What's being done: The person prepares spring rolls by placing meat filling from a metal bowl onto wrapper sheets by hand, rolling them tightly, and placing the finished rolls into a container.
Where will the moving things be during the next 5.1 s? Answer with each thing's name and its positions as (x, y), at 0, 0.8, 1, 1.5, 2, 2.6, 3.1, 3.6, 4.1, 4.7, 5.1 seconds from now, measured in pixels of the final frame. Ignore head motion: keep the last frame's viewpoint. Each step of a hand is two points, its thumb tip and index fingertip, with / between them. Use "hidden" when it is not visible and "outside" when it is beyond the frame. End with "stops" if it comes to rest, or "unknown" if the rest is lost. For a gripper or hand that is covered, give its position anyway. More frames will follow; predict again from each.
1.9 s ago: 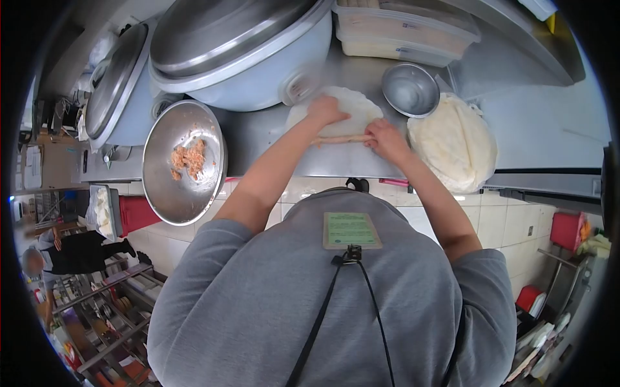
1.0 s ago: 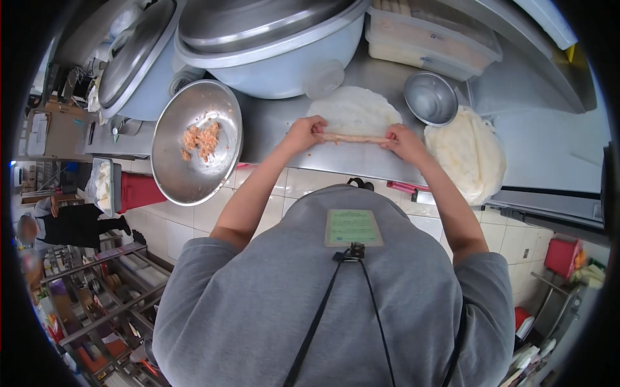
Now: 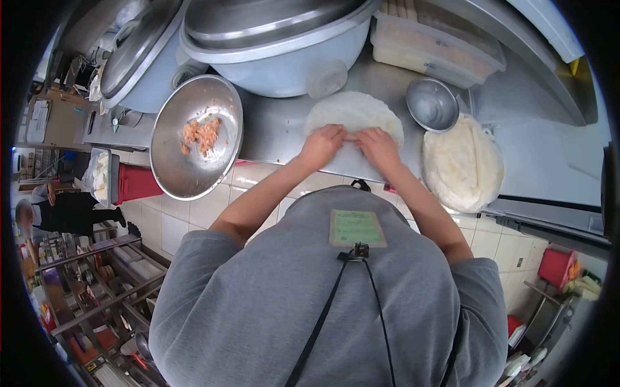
spring roll in a thin white wrapper: (352, 132) (363, 126) (361, 128) (349, 138) (352, 124) (344, 139) (343, 140) (336, 138) (337, 138) (344, 140) (344, 131)
left hand: (339, 147)/(343, 135) (344, 142)/(348, 122) (344, 135)/(348, 117) (328, 159)/(333, 136) (344, 140)/(348, 118) (331, 143)/(334, 132) (328, 145)/(330, 132) (316, 142)/(317, 130) (316, 145)/(317, 133) (315, 144)/(317, 134) (332, 140)/(336, 121)
right hand: (361, 148)/(357, 140) (381, 139)/(378, 124) (377, 136)/(373, 125) (373, 160)/(369, 144) (369, 132)/(367, 117) (396, 125)/(407, 111) (422, 118)/(434, 120) (370, 159)/(353, 131) (346, 151)/(327, 120) (386, 163)/(379, 137) (363, 143)/(363, 128)

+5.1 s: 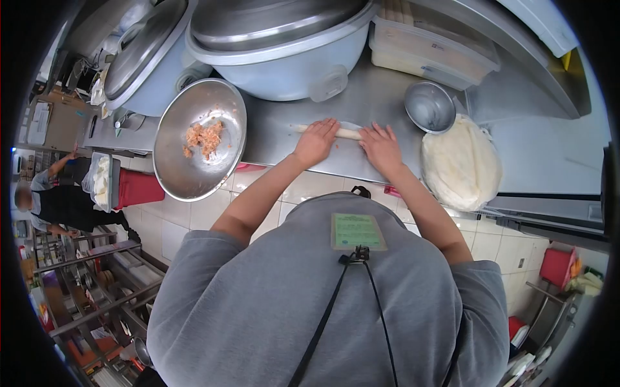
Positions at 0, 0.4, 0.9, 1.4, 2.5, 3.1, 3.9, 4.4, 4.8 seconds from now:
spring roll in a thin white wrapper: (345, 134) (347, 128) (346, 135) (350, 138) (310, 96) (312, 97) (272, 75) (306, 106) (308, 99)
left hand: (334, 142)/(337, 124) (333, 137)/(338, 121) (334, 139)/(334, 130) (351, 143)/(351, 126) (337, 97)/(337, 100) (338, 96)/(323, 106) (175, 52)/(195, 76) (319, 97)/(307, 66) (329, 94)/(331, 94)
right hand: (364, 145)/(363, 130) (369, 141)/(366, 128) (369, 145)/(365, 134) (379, 143)/(377, 134) (325, 129)/(323, 84) (314, 149)/(317, 96) (339, 109)/(328, 80) (298, 104)/(292, 97) (309, 90)/(312, 84)

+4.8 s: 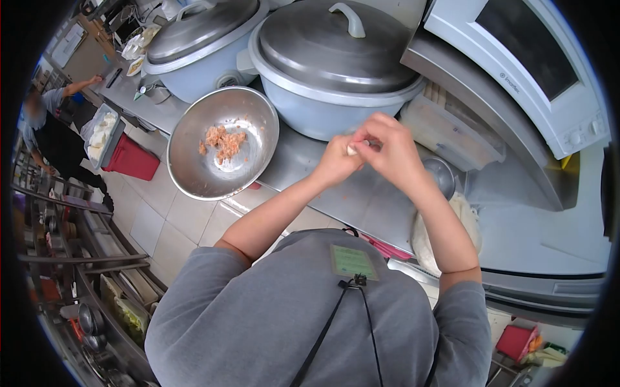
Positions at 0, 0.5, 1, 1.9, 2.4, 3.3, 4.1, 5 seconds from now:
spring roll in a thin white wrapper: (352, 151) (353, 153) (355, 173) (356, 191) (367, 186) hidden hidden hidden
round white wrapper sheet: hidden hidden hidden hidden hidden hidden (476, 232) (361, 193)
left hand: (368, 152)/(369, 153) (373, 155)/(374, 159) (377, 159)/(366, 163) (320, 152)/(325, 152) (286, 152)/(294, 148) (275, 178)/(285, 176) (426, 190)/(427, 188) (392, 170)/(397, 163)
right hand: (358, 145)/(362, 141) (350, 189)/(367, 149) (352, 195)/(367, 157) (354, 213)/(355, 196) (365, 182)/(369, 172) (457, 80)/(454, 80) (492, 226)/(492, 224) (388, 199)/(413, 153)

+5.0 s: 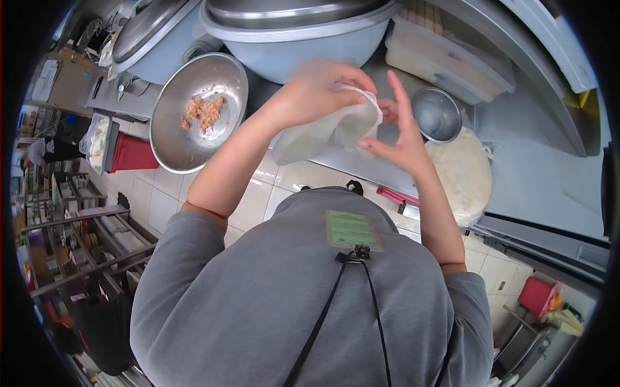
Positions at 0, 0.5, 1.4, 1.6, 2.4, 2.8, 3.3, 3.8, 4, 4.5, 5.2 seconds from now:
round white wrapper sheet: (331, 133) (351, 135) (360, 134) stops
handful of pink meat filling: hidden hidden (209, 113) (209, 113) (216, 109) (227, 115) (238, 122) (235, 136) (210, 155) (306, 99) (357, 120)
left hand: (360, 98)/(368, 90) (350, 162)/(345, 157) (187, 149)/(178, 146) (159, 147)/(151, 146) (155, 145)/(154, 144) (155, 144)/(155, 143) (154, 143)/(155, 142) (154, 143)/(154, 143) (154, 143)/(155, 144) (157, 134)/(154, 133) (351, 130)/(354, 126)
right hand: (368, 136)/(389, 76) (388, 132)/(386, 117) (284, 112)/(275, 99) (212, 115)/(199, 112) (209, 105)/(205, 107) (219, 112)/(218, 109) (230, 124)/(232, 124) (227, 145)/(229, 139) (201, 163)/(215, 160) (296, 90)/(296, 96) (358, 137)/(358, 133)

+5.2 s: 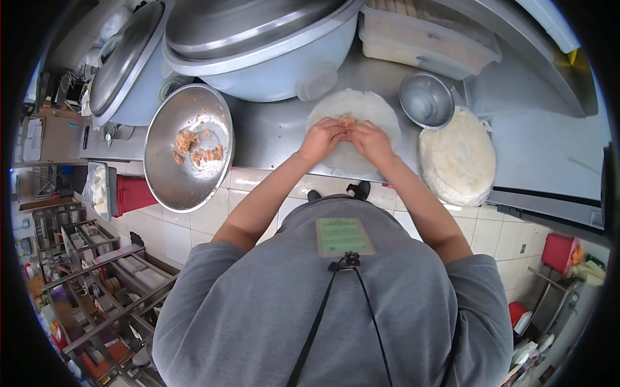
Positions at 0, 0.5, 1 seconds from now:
left hand: (343, 135)/(345, 131) (342, 140)/(344, 118) (339, 134)/(339, 125)

